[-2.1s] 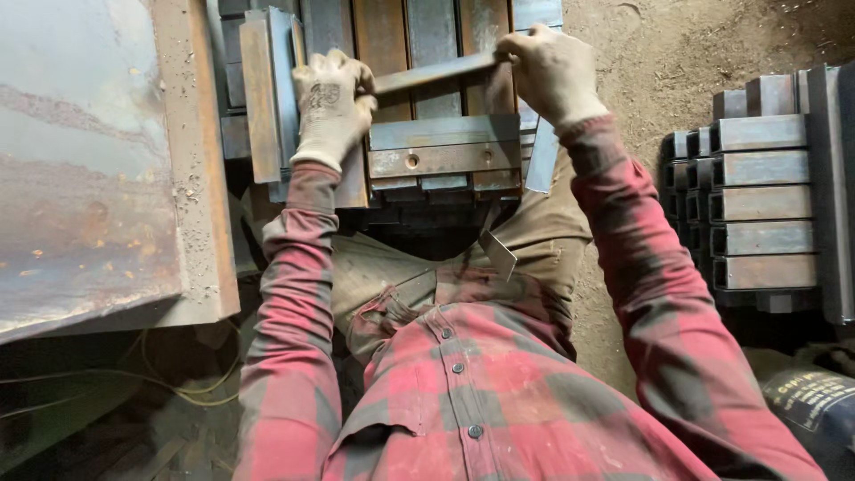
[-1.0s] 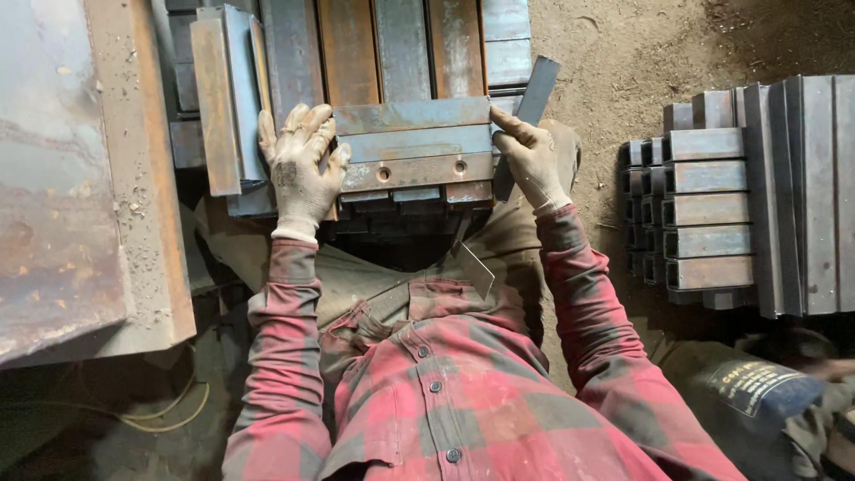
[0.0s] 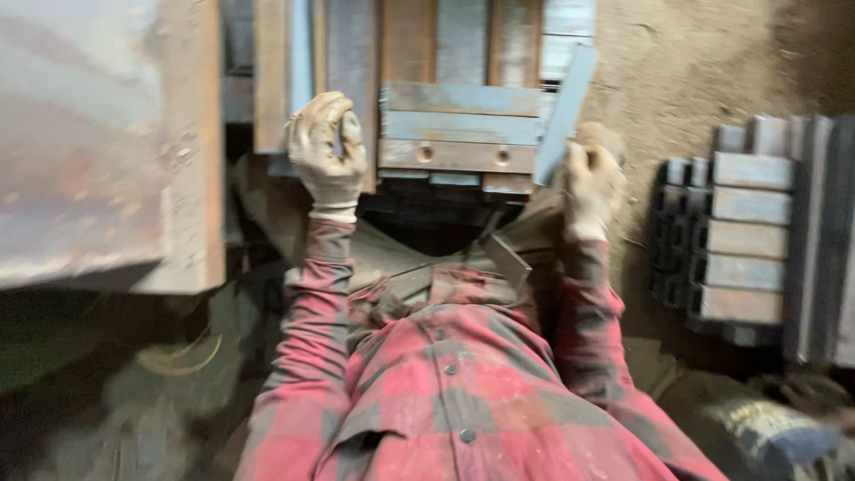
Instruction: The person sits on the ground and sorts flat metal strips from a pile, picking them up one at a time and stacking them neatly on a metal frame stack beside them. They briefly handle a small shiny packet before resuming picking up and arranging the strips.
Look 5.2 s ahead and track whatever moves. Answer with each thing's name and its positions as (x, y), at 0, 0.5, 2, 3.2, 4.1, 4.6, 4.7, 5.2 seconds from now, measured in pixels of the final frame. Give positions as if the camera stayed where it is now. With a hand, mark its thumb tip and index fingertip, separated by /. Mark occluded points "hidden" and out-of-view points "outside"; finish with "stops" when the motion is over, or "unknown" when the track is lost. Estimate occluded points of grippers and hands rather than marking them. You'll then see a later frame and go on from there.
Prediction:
blue-grey steel strip: (270, 73) (270, 73) (295, 99) (426, 37) (484, 77) (479, 67) stops
left hand: (352, 114)/(348, 104) (301, 93)/(253, 67) (275, 32)/(256, 47) (385, 39)/(387, 38) (385, 75)/(388, 75) (395, 80)/(398, 49) (393, 81)/(396, 52) (410, 97)/(399, 56)
right hand: (574, 145)/(577, 157) (560, 185)/(564, 186) (573, 192)/(574, 193) (566, 183)/(568, 186) (573, 95)/(568, 83) (565, 80)/(563, 69) (561, 81)/(559, 70) (562, 88)/(559, 83)

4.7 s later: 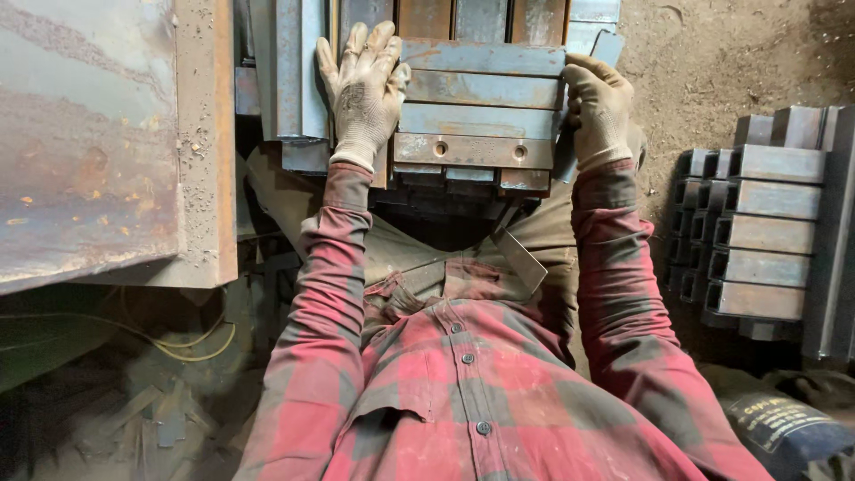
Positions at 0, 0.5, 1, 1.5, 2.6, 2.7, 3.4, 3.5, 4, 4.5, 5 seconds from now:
steel strip with orange rust stripe: (333, 20) (333, 20) (333, 20) (333, 20) (333, 20) (396, 39) outside outside (511, 9) (517, 36) (508, 33)
left hand: (395, 70)/(398, 38) (413, 87)/(401, 43) (427, 170)/(391, 87) (423, 159)/(391, 92) (353, 64)/(319, 68) (338, 62)/(315, 73) outside outside outside/(390, 5) (352, 31)/(356, 17) (374, 48)/(386, 31)
right hand: (571, 68)/(569, 56) (571, 74)/(568, 70) (567, 91)/(562, 88) (570, 92)/(566, 88) (571, 191)/(574, 184) (568, 195)/(571, 187) (568, 193)/(571, 187) (568, 189)/(570, 183) (572, 186)/(573, 180) (555, 33)/(559, 24) (554, 48)/(552, 39)

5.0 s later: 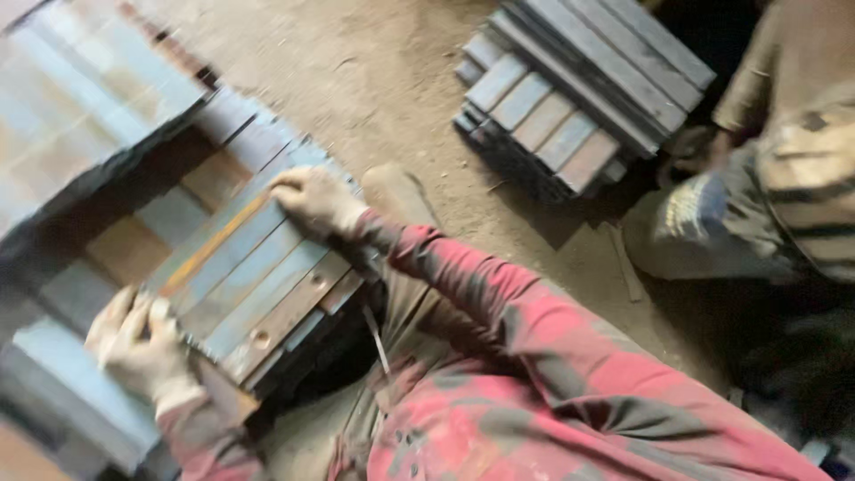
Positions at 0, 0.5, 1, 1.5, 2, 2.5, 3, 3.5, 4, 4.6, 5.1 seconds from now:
steel strip with orange rust stripe: (211, 243) (183, 244) (192, 246) (207, 259) (207, 259) (207, 259) (207, 259) (207, 259) (207, 259) (207, 259) hidden
metal try square: (377, 341) (377, 341) (377, 341) (389, 342) (395, 383) (332, 299) (315, 274) (325, 260) stops
left hand: (159, 320)/(155, 301) (159, 304)/(156, 300) (151, 303)/(161, 304) (176, 329)/(179, 327) (377, 394)/(358, 347) (359, 373)/(328, 358) (326, 342)/(309, 323) (342, 322)/(316, 302) (342, 315)/(314, 296) (342, 314)/(316, 295) (338, 313)/(322, 286)
right hand: (272, 195)/(268, 188) (289, 188)/(278, 178) (295, 188)/(275, 176) (403, 327)/(373, 291) (376, 341)/(385, 354) (371, 325)/(366, 324) (361, 304)/(360, 296) (362, 275)/(364, 271) (360, 271)/(359, 262) (363, 271)/(350, 254) (361, 259)/(354, 249)

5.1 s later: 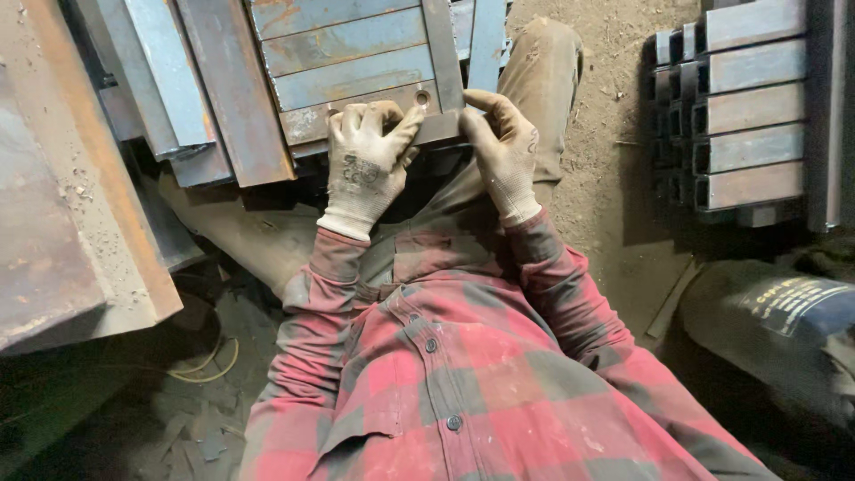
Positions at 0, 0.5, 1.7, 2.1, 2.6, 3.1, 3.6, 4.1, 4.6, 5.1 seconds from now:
light blue steel strip: (486, 40) (484, 20) (488, 125) (489, 125) (488, 125) (490, 111) (490, 92) (485, 92) (496, 72) (485, 68)
right hand: (475, 111)/(473, 96) (469, 57)/(464, 69) (495, 166)/(486, 180) (496, 166)/(487, 179) (494, 167)/(488, 181) (498, 154)/(488, 169) (496, 136)/(487, 151) (493, 131)/(486, 147) (494, 106)/(484, 124) (487, 98)/(478, 116)

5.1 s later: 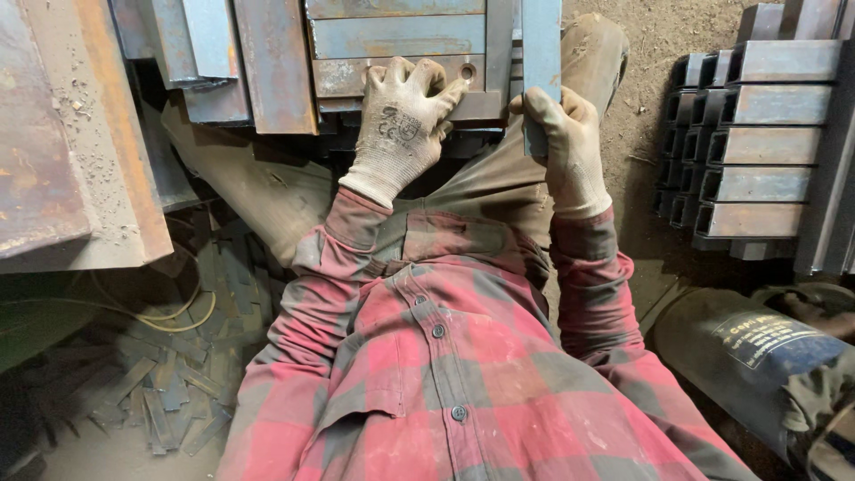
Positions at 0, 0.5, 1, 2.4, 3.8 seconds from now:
light blue steel strip: (541, 59) (530, 83) (546, 61) (541, 32) (526, 73)
metal try square: (498, 65) (497, 67) (497, 67) (498, 63) (454, 69)
left hand: (449, 125)/(470, 78) (444, 118)/(468, 74) (446, 124)/(469, 77) (445, 119)/(469, 75) (400, 117)/(418, 89)
right hand: (535, 90)/(520, 107) (524, 126)/(509, 140) (540, 90)/(521, 106) (535, 56)/(523, 75) (582, 94)/(575, 96)

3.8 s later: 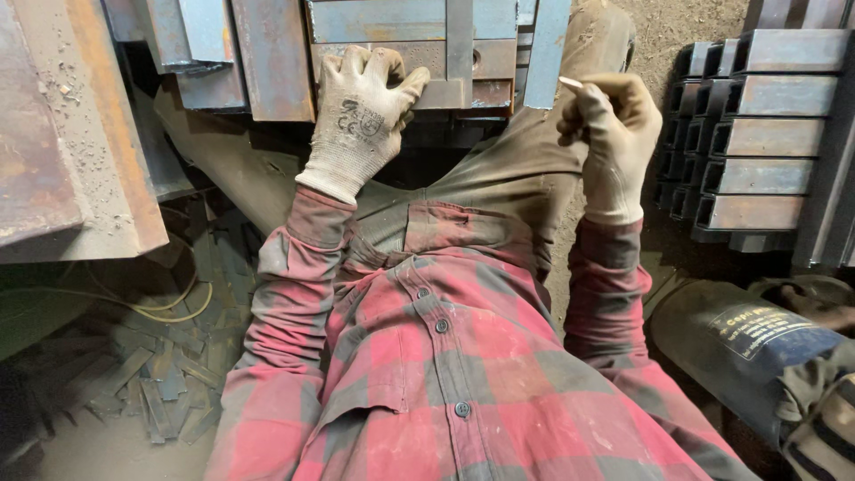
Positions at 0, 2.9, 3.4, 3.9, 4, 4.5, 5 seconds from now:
metal try square: (458, 56) (455, 47) (456, 38) (455, 35) (455, 34) (399, 75) (358, 68)
white chalk stick: (572, 84) hidden hidden hidden hidden (467, 158) hidden
left hand: (401, 106)/(420, 77) (396, 101)/(413, 72) (398, 99)/(412, 76) (401, 97)/(410, 77) (401, 96)/(411, 75) (417, 113)/(399, 75) (414, 109)/(424, 123)

